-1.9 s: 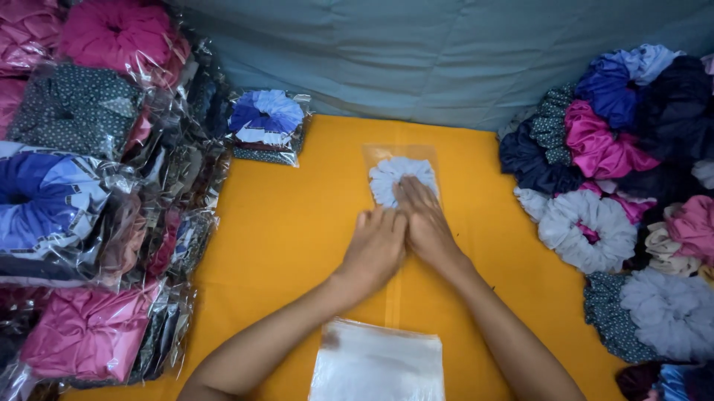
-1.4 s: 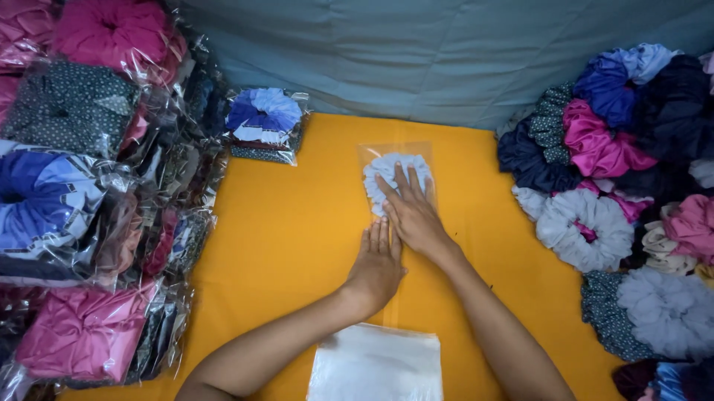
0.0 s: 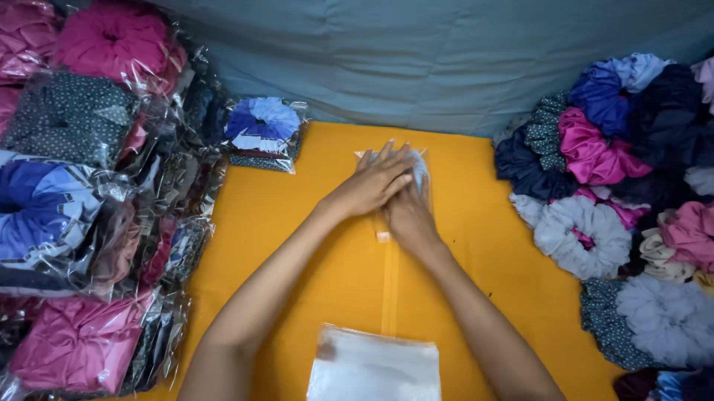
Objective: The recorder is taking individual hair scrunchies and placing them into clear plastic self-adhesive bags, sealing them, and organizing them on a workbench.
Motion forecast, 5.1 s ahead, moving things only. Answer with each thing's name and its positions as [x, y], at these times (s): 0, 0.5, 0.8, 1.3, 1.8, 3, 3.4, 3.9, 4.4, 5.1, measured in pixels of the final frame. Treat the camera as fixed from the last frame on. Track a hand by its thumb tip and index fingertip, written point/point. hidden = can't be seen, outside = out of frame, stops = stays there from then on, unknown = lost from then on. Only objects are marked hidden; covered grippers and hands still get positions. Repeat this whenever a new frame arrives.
pale blue scrunchie in clear plastic bag: [394, 187] [394, 188] [394, 188] [394, 187] [395, 188] [399, 179] [403, 180] stops
left hand: [409, 179]/[417, 163] [409, 199]/[420, 175] [406, 200]/[422, 180] [407, 203]/[421, 180] [407, 205]/[422, 181] [381, 209]/[385, 210] [361, 227]/[377, 211] [377, 208]/[374, 203] [375, 205]/[374, 200] [374, 194]/[375, 186]
right hand: [381, 210]/[379, 182] [378, 240]/[386, 211] [380, 249]/[384, 215] [437, 205]/[443, 183] [436, 207]/[424, 202] [435, 209]/[436, 203] [435, 206]/[436, 202] [438, 206]/[452, 199] [437, 208]/[431, 197] [438, 196]/[434, 188]

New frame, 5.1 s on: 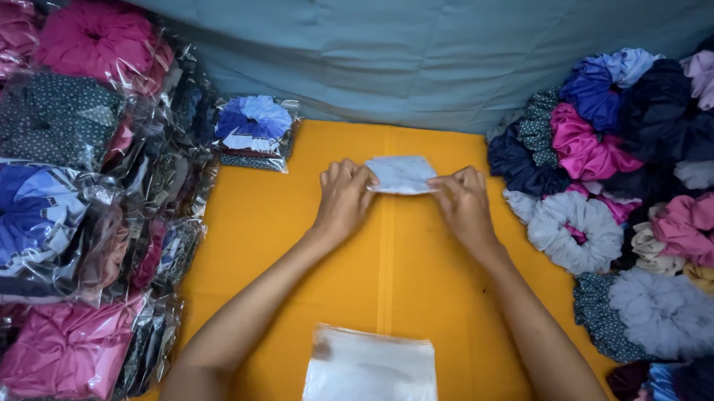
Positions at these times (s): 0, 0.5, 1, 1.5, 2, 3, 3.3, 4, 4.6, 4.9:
pale blue scrunchie in clear plastic bag: [402, 175] [402, 204] [402, 206] [401, 209] stops
left hand: [370, 193]/[371, 185] [374, 181]/[362, 167] [399, 196]/[397, 172] [399, 203]/[395, 173] stops
right hand: [435, 194]/[431, 186] [432, 180]/[432, 183] [427, 185]/[430, 184] [428, 185]/[436, 175] [411, 204]/[412, 178] [404, 212]/[408, 182] stops

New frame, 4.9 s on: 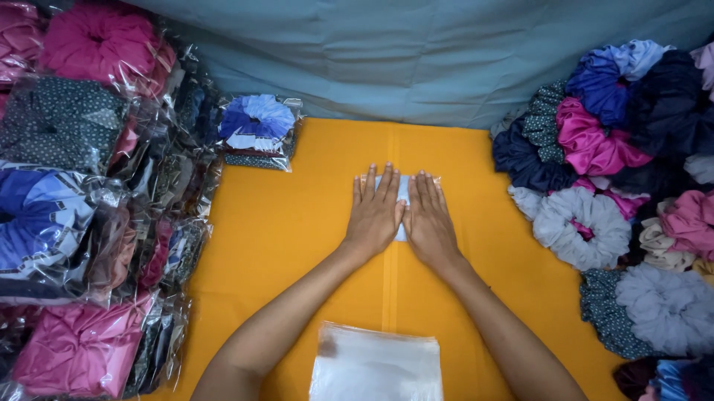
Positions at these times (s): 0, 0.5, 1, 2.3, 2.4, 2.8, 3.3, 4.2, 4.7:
pale blue scrunchie in clear plastic bag: [403, 208] [403, 208] [403, 208] [402, 206] [402, 206] [398, 208] [404, 213] [293, 139] [232, 110]
left hand: [404, 200]/[398, 173] [403, 200]/[397, 173] [403, 200]/[397, 174] [403, 200]/[396, 177] [404, 200]/[396, 178] [383, 195]/[397, 181] [370, 197]/[365, 181] [255, 127]/[242, 109] [243, 125]/[231, 105]
right hand: [407, 208]/[411, 179] [407, 209]/[410, 179] [407, 208]/[411, 179] [407, 210]/[410, 179] [408, 210]/[411, 178] [413, 207]/[415, 179] [424, 212]/[428, 172] [313, 138]/[328, 97] [249, 105]/[268, 70]

